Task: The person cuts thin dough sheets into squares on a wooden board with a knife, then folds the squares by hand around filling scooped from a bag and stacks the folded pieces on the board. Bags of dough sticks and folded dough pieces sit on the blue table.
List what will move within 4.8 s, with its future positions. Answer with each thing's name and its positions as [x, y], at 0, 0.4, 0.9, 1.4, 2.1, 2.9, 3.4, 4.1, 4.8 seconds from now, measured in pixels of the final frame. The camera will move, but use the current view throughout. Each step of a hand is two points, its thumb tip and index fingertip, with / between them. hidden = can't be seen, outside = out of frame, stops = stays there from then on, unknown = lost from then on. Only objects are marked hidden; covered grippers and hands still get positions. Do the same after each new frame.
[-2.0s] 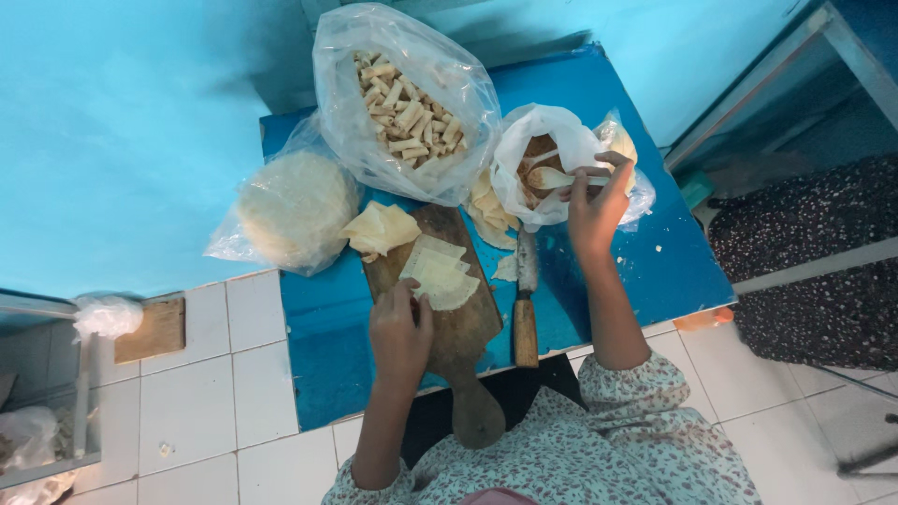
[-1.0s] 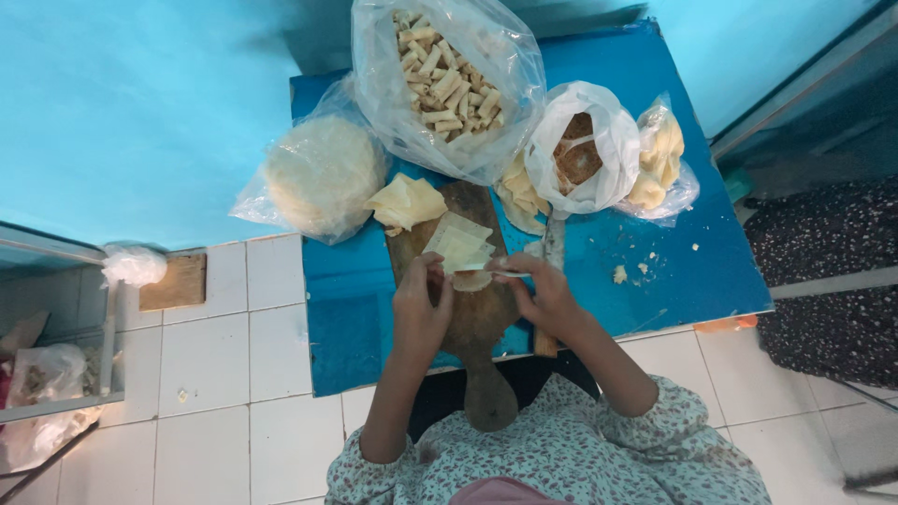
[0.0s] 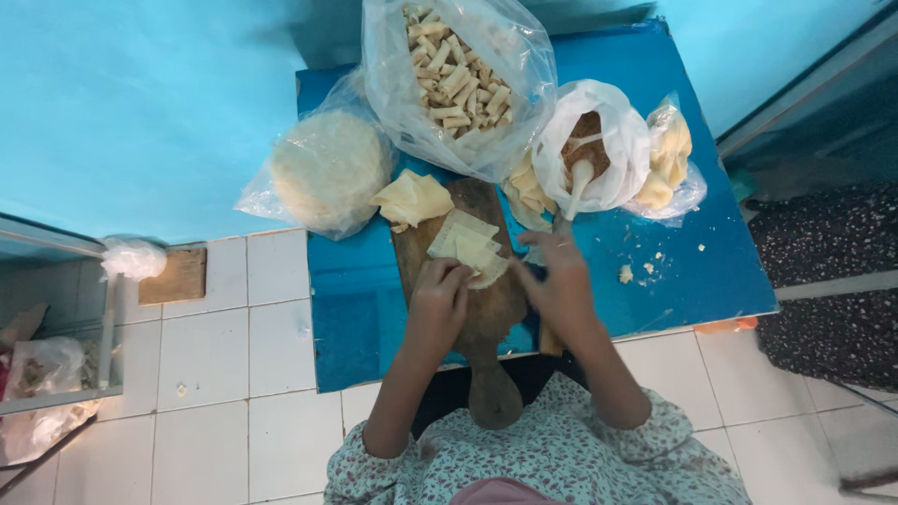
left hand: [465, 284]/[469, 272] [471, 281]/[469, 273] [470, 283]/[470, 274] [469, 291]/[465, 273] [459, 269]/[459, 262] [456, 269]/[459, 261] [460, 269]/[458, 259] [442, 247]/[441, 227] [464, 254]/[432, 215]
right hand: [516, 262]/[524, 239] [495, 276]/[496, 235] [479, 283]/[479, 244] [484, 282]/[470, 246] [484, 265]/[474, 227] [482, 265]/[474, 232] [477, 263]/[467, 236] [485, 262]/[467, 236] [472, 252]/[475, 208]

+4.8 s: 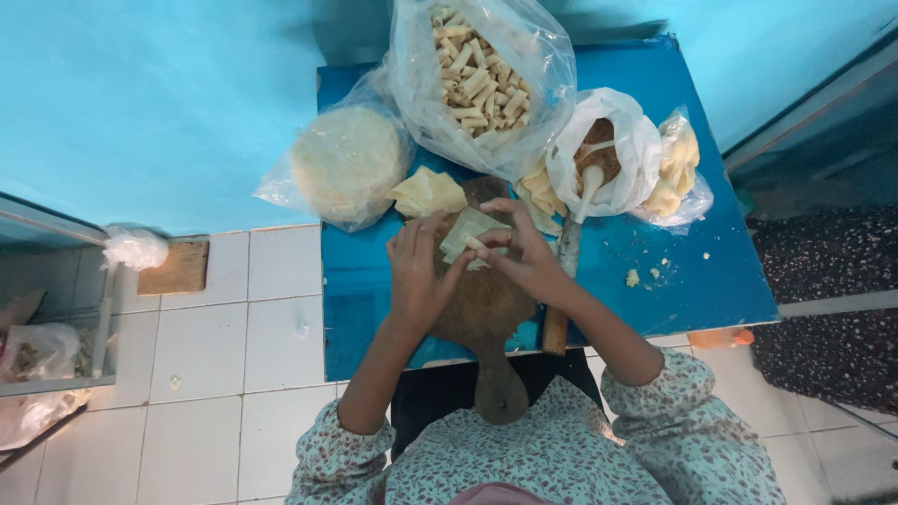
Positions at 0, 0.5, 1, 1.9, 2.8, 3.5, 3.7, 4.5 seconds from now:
white plastic spoon: [589, 188] [591, 185] [593, 183] [611, 171] [622, 175] [632, 175] stops
left hand: [472, 254]/[442, 213] [459, 255]/[438, 248] [457, 264]/[450, 248] [452, 254]/[445, 228] [451, 259]/[447, 223] [451, 259]/[454, 217] stops
right hand: [480, 252]/[484, 210] [570, 128]/[602, 95] [594, 200]/[604, 175] [621, 174]/[625, 145] [645, 165]/[654, 138] [650, 162]/[669, 135] [649, 161]/[672, 135] [654, 161]/[678, 135]

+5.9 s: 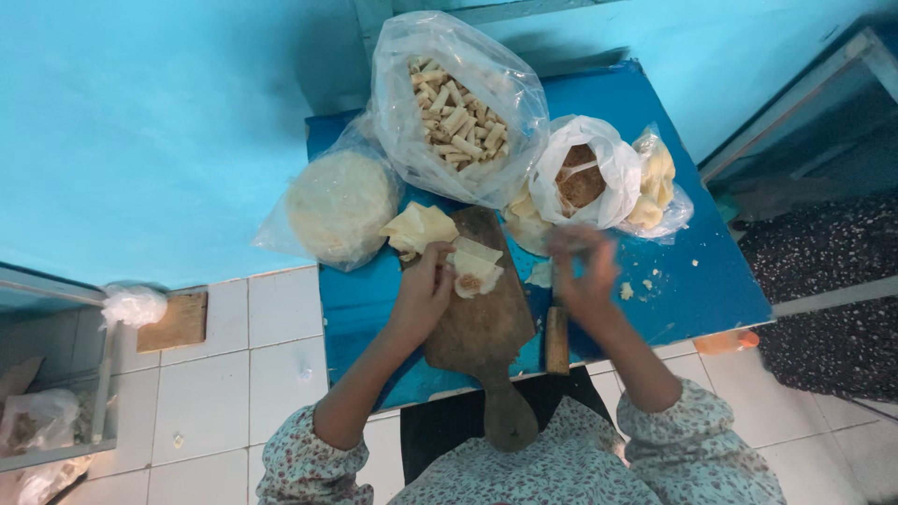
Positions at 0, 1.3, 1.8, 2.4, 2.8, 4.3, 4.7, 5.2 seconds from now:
white plastic spoon: [572, 250] [606, 200] stops
left hand: [453, 266]/[453, 248] [470, 283]/[462, 272] [467, 286]/[470, 268] [468, 293]/[468, 279] [468, 287]/[471, 276] [455, 275]/[456, 269] [460, 284]/[462, 271] [461, 274]/[459, 273]
right hand: [560, 244]/[570, 229] [491, 276]/[492, 232] [482, 287]/[477, 253] [489, 291]/[468, 260] [486, 294]/[474, 257] [473, 282]/[473, 264] [473, 280]/[471, 260] [482, 287]/[476, 273]

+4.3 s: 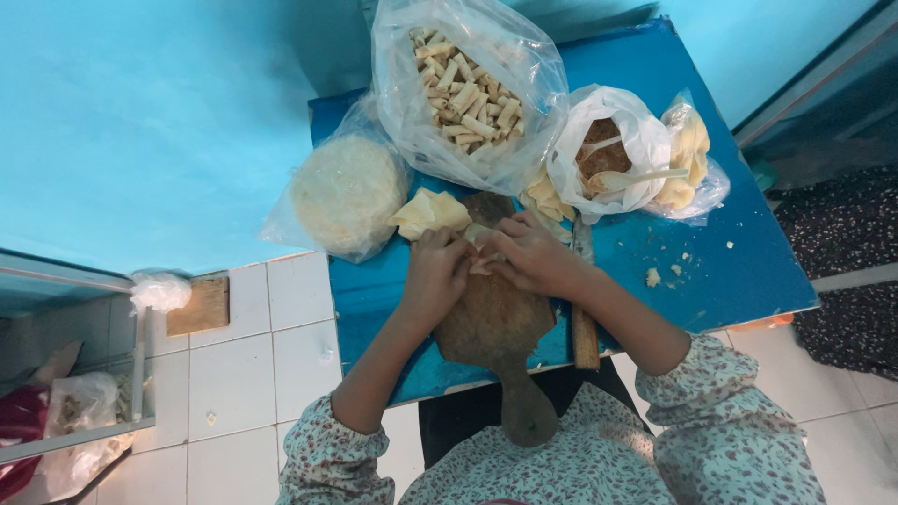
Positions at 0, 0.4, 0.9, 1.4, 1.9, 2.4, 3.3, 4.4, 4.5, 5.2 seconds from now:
white plastic spoon: [633, 178] [633, 178] [633, 178] [633, 178] [633, 178] [633, 178] [629, 182] [627, 157] [632, 156] [507, 242]
thin dough wrapper: [478, 245] [477, 241] [482, 245] [474, 240] [471, 234] [526, 262] hidden hidden hidden hidden
left hand: [470, 260]/[471, 255] [476, 269]/[477, 256] [476, 260]/[474, 258] [461, 238]/[457, 207] [469, 247]/[457, 203] [458, 233]/[447, 212] [475, 261]/[465, 238] [470, 251]/[460, 224] stops
right hand: [489, 267]/[488, 249] [489, 265]/[487, 245] [498, 273]/[492, 258] [497, 270]/[480, 247] [479, 239]/[482, 205] [523, 263]/[552, 279] [638, 182]/[669, 153] [655, 137]/[667, 118] [665, 136]/[682, 115] [525, 229]/[526, 219]

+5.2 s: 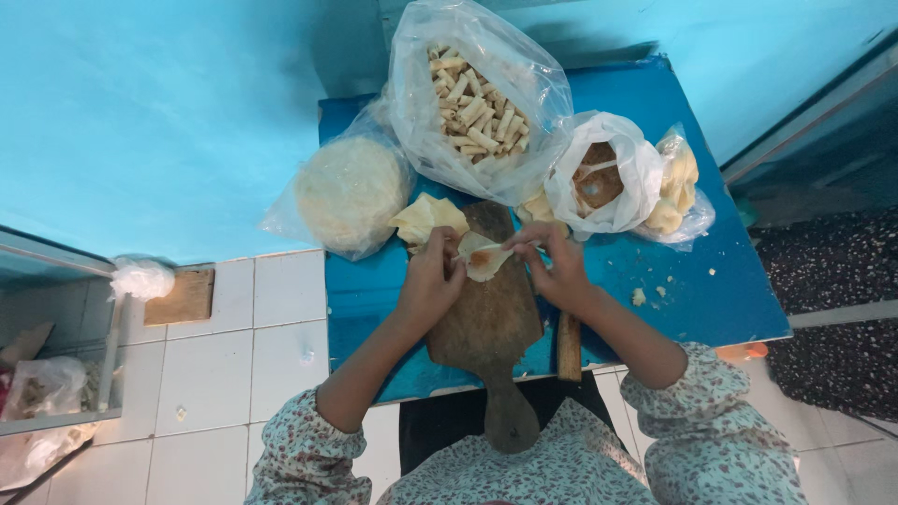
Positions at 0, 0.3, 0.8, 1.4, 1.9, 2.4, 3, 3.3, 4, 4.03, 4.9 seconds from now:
white plastic spoon: [500, 254] [496, 250] [533, 235] [585, 214] stops
thin dough wrapper: [480, 258] [483, 259] [485, 256] [481, 255] [477, 252] [478, 255] [473, 250] [474, 247] [474, 245] stops
left hand: [465, 259]/[457, 233] [472, 257]/[465, 244] [476, 268]/[473, 261] [476, 269]/[475, 261] [472, 270]/[475, 261] [470, 270]/[473, 261] [470, 268]/[474, 261] [468, 259]/[470, 252] [469, 255]/[470, 248] [467, 255]/[470, 248] [466, 250]/[464, 239]
right hand: [518, 243]/[520, 233] [518, 251]/[519, 242] [626, 180]/[657, 158] [493, 259]/[498, 222] [484, 261]/[487, 235] [499, 278]/[488, 250] [488, 272]/[482, 249] [485, 259]/[483, 232] [482, 253]/[482, 235] [482, 253]/[480, 235] [473, 250]/[463, 229]

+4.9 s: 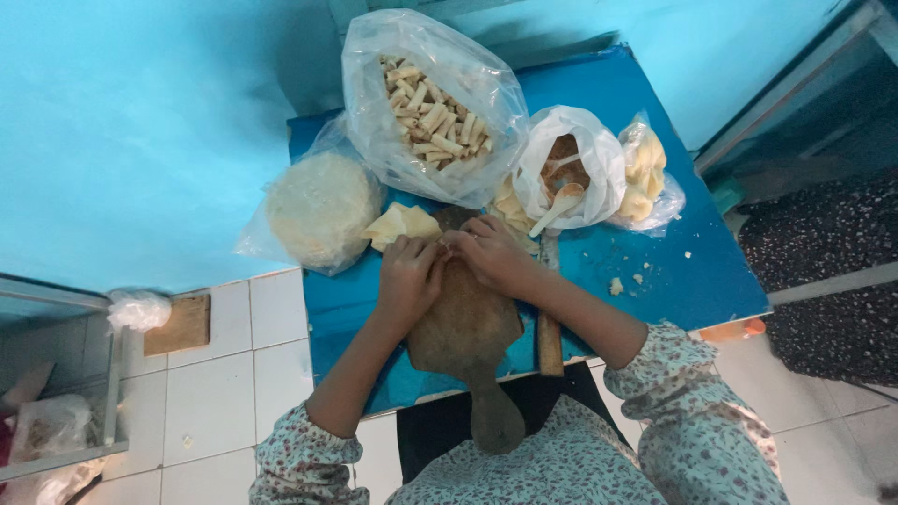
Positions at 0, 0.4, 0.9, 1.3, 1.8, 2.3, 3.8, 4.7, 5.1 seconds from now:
thin dough wrapper: [445, 245] [444, 244] [430, 231] [437, 242] [450, 154] hidden hidden hidden hidden
thin dough wrapper: hidden hidden hidden hidden hidden hidden hidden [406, 229] [440, 252]
left hand: [447, 254]/[445, 243] [435, 250]/[440, 238] [417, 231]/[419, 211] [440, 242]/[430, 211] [406, 218]/[392, 197] [393, 209]/[388, 201] [407, 233]/[401, 221] [408, 219]/[397, 217] [424, 241]/[423, 240]
right hand: [455, 253]/[442, 233] [462, 259]/[438, 236] [447, 238]/[417, 214] [444, 242]/[438, 211] [474, 168]/[477, 144] [448, 236]/[448, 222] [463, 254]/[462, 239] [455, 248]/[460, 228] [458, 254]/[466, 226]

